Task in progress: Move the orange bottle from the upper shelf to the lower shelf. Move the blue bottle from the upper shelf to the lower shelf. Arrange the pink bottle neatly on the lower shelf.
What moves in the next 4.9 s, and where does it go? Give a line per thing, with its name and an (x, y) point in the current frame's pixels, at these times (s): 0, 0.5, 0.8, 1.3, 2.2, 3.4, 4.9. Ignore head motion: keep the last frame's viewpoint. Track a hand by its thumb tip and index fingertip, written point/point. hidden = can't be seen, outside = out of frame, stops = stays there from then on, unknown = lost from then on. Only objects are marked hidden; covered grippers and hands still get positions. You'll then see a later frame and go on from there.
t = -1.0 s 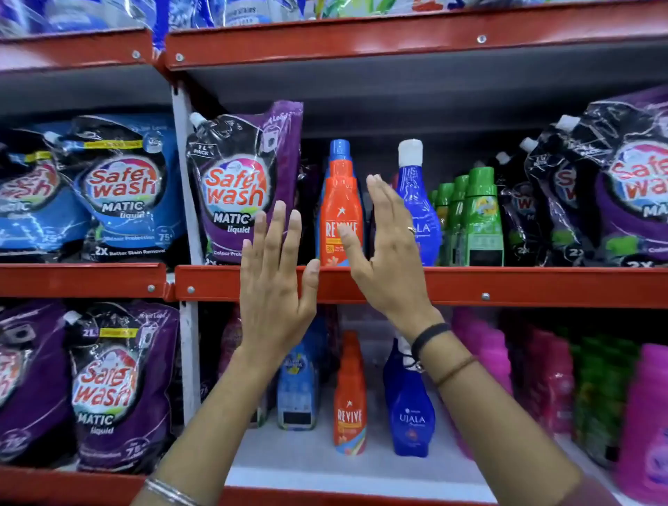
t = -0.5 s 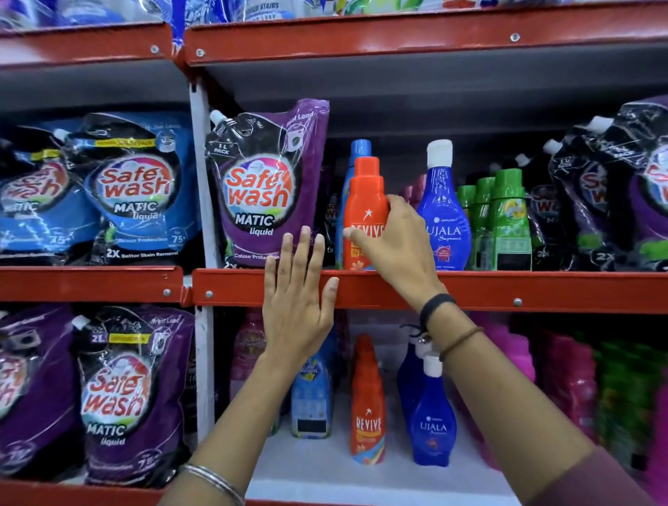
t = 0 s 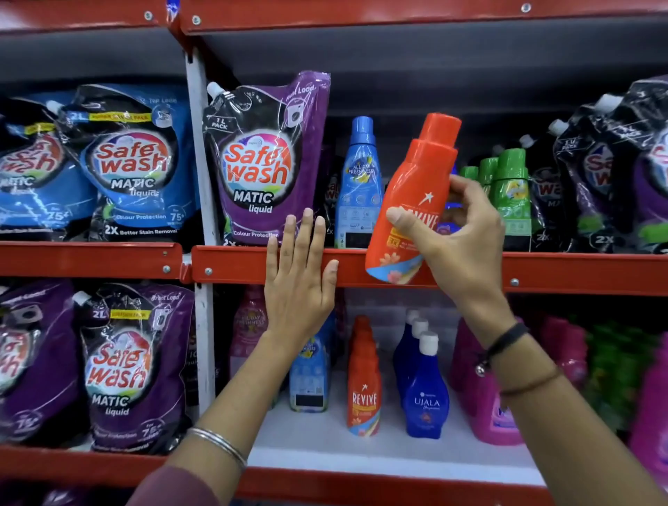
orange Revive bottle: (413, 201) (386, 368) (372, 403) (365, 414) (376, 415) stops
blue Ujala bottle with white cap: (452, 214) (452, 214) (452, 214) (452, 214) (447, 187) (469, 366) (441, 408)
left hand: (330, 257)/(315, 216) (337, 263)/(324, 222) (336, 263)/(324, 222) (336, 263)/(324, 224) (409, 267)/(386, 224) (408, 267)/(389, 225) (468, 253)/(452, 209)
right hand: (391, 206)/(434, 174) (370, 376)/(398, 337) (355, 417)/(382, 381) (349, 427)/(375, 387) (443, 198)/(466, 178) (462, 377)/(472, 350) (603, 386)/(636, 373)

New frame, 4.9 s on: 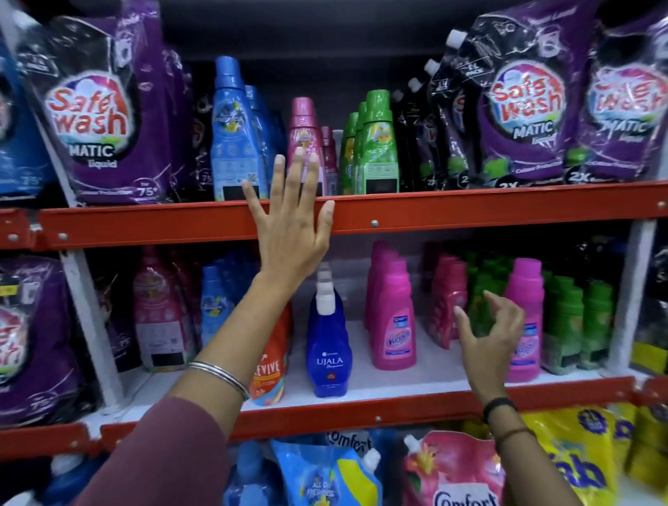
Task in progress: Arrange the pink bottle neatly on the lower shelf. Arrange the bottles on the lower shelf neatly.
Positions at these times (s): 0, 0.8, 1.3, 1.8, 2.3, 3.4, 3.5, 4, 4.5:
pink Vanish bottle: (524, 320) (502, 314) (407, 316) (400, 327) stops
left hand: (328, 200)/(310, 156) (327, 202)/(314, 164) (327, 202)/(314, 165) (327, 202)/(315, 165) (390, 316)/(383, 279) (388, 344)/(391, 324) (383, 349)/(383, 326) (306, 347)/(316, 327) (301, 349)/(317, 327)
right hand: (458, 309)/(483, 296) (477, 325)/(526, 316) (383, 327)/(430, 315) (376, 339)/(426, 331) (439, 326)/(435, 329) (452, 335)/(427, 330) (446, 346)/(424, 332) (365, 335)/(340, 333) (367, 338)/(343, 335)

